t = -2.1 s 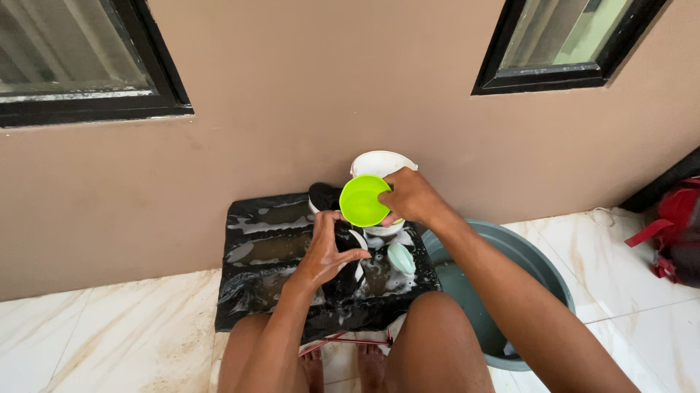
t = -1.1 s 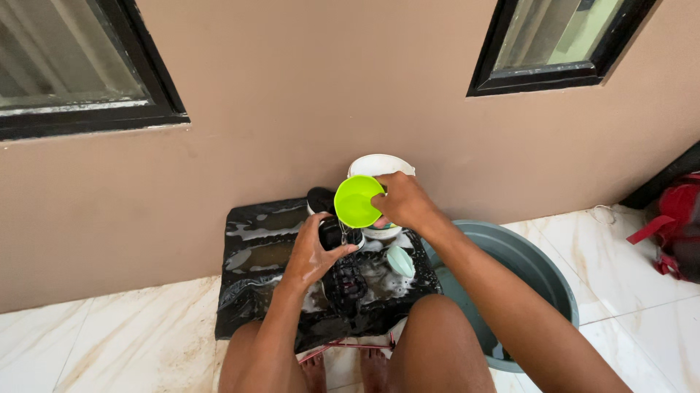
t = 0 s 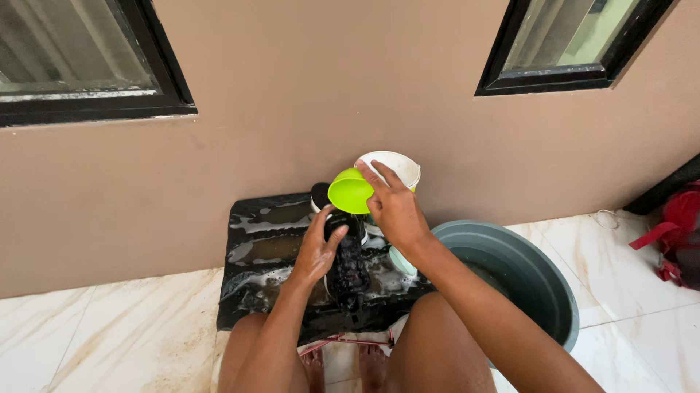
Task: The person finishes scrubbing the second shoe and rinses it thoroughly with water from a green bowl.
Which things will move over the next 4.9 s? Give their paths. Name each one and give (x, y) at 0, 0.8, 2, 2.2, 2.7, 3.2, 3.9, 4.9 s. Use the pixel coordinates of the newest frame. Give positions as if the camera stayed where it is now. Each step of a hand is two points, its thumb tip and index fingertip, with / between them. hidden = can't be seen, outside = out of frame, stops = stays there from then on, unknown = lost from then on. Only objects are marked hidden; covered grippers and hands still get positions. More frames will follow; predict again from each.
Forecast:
green plastic bowl: (352, 192) (452, 251) (451, 308) (466, 265) (412, 231) (354, 260) (351, 258) (341, 255)
black sneaker with white sole: (347, 263) (319, 280) (329, 267) (329, 267) (326, 269) (315, 276) (314, 276) (320, 292)
left hand: (346, 224)/(336, 202) (304, 235)/(292, 232) (375, 261)/(382, 246) (355, 270)/(350, 249) (352, 297)/(334, 288) (354, 306)/(337, 292) (350, 304)/(337, 288) (347, 283)/(340, 282)
right hand: (380, 195)/(359, 162) (461, 256)/(461, 258) (438, 323)/(453, 320) (472, 273)/(473, 270) (423, 237)/(420, 225) (366, 254)/(366, 238) (363, 251)/(362, 230) (353, 250)/(346, 227)

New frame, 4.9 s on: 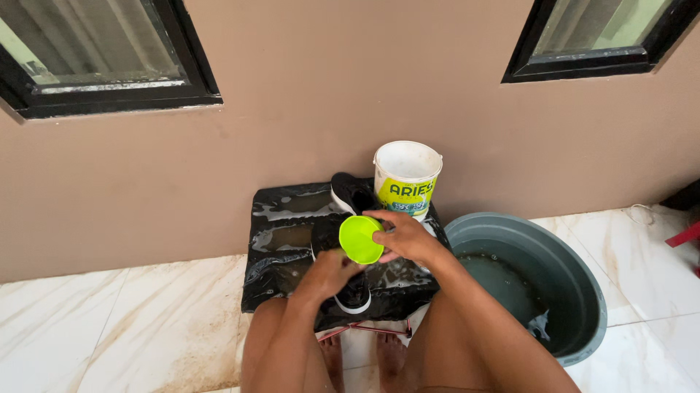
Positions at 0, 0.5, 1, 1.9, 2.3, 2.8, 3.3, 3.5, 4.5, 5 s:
green plastic bowl: (361, 239) (369, 222) (505, 283) (471, 274) (445, 215) (374, 197) (363, 180) (360, 180) (355, 186) (360, 189)
black sneaker with white sole: (342, 271) (348, 275) (346, 240) (346, 240) (327, 267) (329, 241) (321, 235) (318, 240) (321, 260) (315, 258)
pale mint scrub brush: hidden hidden (413, 249) (400, 261) stops
left hand: (367, 267)/(360, 266) (350, 245)/(346, 228) (402, 263)/(415, 243) (358, 233)/(356, 206) (313, 227)/(292, 236) (320, 204)/(318, 195) (340, 223)/(332, 195) (348, 227)/(340, 194) (340, 233)/(343, 207) (347, 230)/(342, 211)
right hand: (374, 235)/(366, 213) (371, 244)/(371, 201) (490, 285)/(519, 283) (479, 281)/(478, 282) (456, 220)/(456, 221) (386, 201)/(387, 196) (376, 184)/(376, 176) (373, 182)/(373, 174) (370, 185)/(368, 176) (374, 188)/(373, 178)

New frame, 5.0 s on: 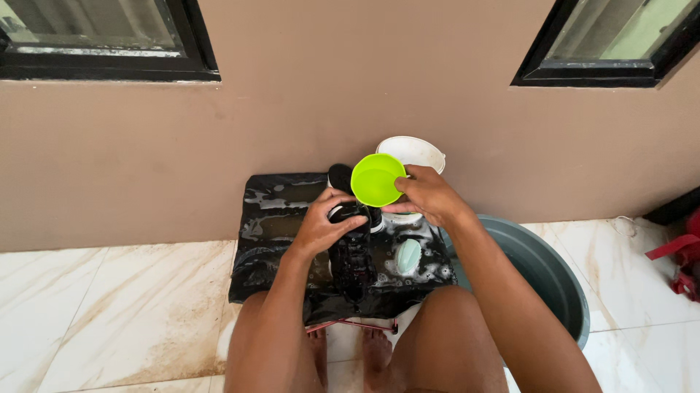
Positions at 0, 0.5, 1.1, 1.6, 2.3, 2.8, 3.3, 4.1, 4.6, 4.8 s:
green plastic bowl: (378, 180) (379, 181) (378, 184) (380, 180) (379, 180) (378, 180) (370, 180) (370, 178) (363, 180) (363, 181)
black sneaker with white sole: (351, 249) (351, 249) (355, 251) (369, 240) (357, 250) (357, 250) (352, 251) (355, 253) (350, 253) (350, 254)
left hand: (363, 221)/(358, 202) (369, 225)/(351, 203) (375, 239)/(358, 206) (373, 222)/(356, 195) (363, 230)/(361, 200) (362, 218)/(361, 202) (366, 224)/(354, 202) (362, 217)/(363, 205) (347, 221)/(350, 192) (350, 222)/(346, 188)
right hand: (395, 180)/(391, 170) (395, 183)/(392, 170) (395, 183)/(392, 169) (396, 180)/(395, 166) (396, 182)/(393, 166) (396, 181)/(393, 165) (389, 183)/(387, 165) (388, 180)/(388, 160) (381, 185)/(383, 159) (379, 188)/(382, 159)

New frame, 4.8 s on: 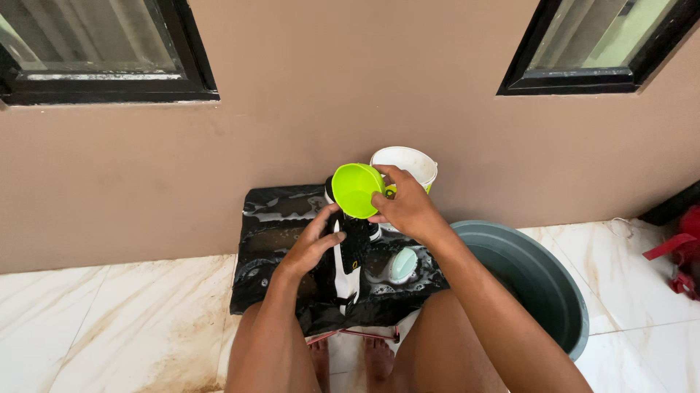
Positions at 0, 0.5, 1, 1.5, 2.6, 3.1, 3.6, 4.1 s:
green plastic bowl: (358, 190) (350, 194) (363, 193) (413, 213) (503, 322) (460, 348) (474, 273) (450, 221)
black sneaker with white sole: (347, 260) (343, 268) (340, 261) (314, 234) (327, 225) (327, 225) (322, 225) (319, 215)
black sneaker with white sole: (354, 219) (354, 219) (354, 219) (354, 219) (354, 219) (354, 219) (354, 219) (348, 205)
left hand: (347, 230)/(343, 198) (359, 234)/(354, 203) (345, 213)/(330, 189) (323, 183)/(299, 173) (416, 286)/(420, 280) (408, 285)/(411, 277) (320, 280)/(335, 239) (369, 235)/(356, 214)
right hand: (373, 196)/(375, 168) (362, 205)/(366, 170) (368, 205)/(383, 172) (416, 213)/(439, 207) (491, 323)/(518, 324) (470, 346)/(471, 345) (479, 285)/(476, 275) (460, 233)/(457, 222)

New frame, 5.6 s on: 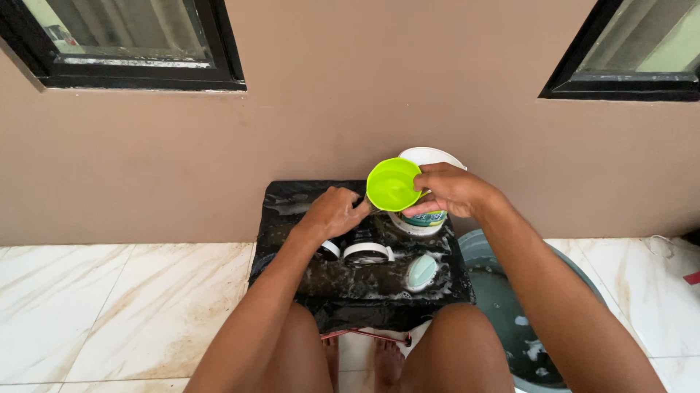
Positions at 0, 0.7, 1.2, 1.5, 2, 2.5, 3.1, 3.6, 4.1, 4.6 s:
green plastic bowl: (395, 184) (396, 175) (398, 166) (400, 165) (389, 165) (375, 170) (503, 247) (500, 327) (488, 343) (491, 328)
black sneaker with white sole: (323, 240) (335, 235) (318, 235) (311, 234) (319, 226) (312, 231) (323, 230) stops
black sneaker with white sole: (366, 235) (377, 232) (371, 222) (364, 220) (367, 218) (364, 229) (361, 231) (374, 232) (372, 238) (364, 231)
left hand: (372, 202)/(352, 219) (410, 233)/(393, 194) (362, 167)/(358, 186) (368, 163)/(362, 181) (368, 171)/(355, 188) (390, 224)/(358, 205) (384, 226)/(358, 202) (388, 241)/(364, 224) (378, 261)/(360, 242) (350, 282)/(354, 253)
right hand: (411, 188)/(399, 177) (411, 177)/(401, 166) (416, 166)/(408, 153) (419, 164)/(409, 149) (407, 161)/(402, 144) (380, 170)/(391, 144) (506, 243)/(523, 249) (505, 316)/(508, 337) (478, 353)/(502, 345) (356, 283)/(361, 245)

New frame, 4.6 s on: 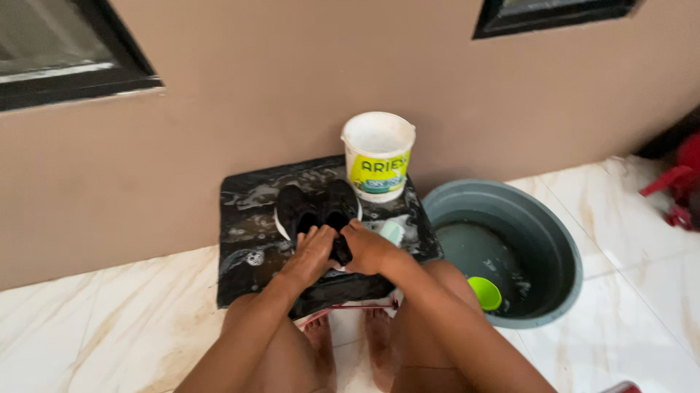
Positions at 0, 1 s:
left hand: (338, 268)/(336, 238) (328, 247)/(310, 202)
right hand: (343, 269)/(342, 229) (342, 236)/(345, 205)

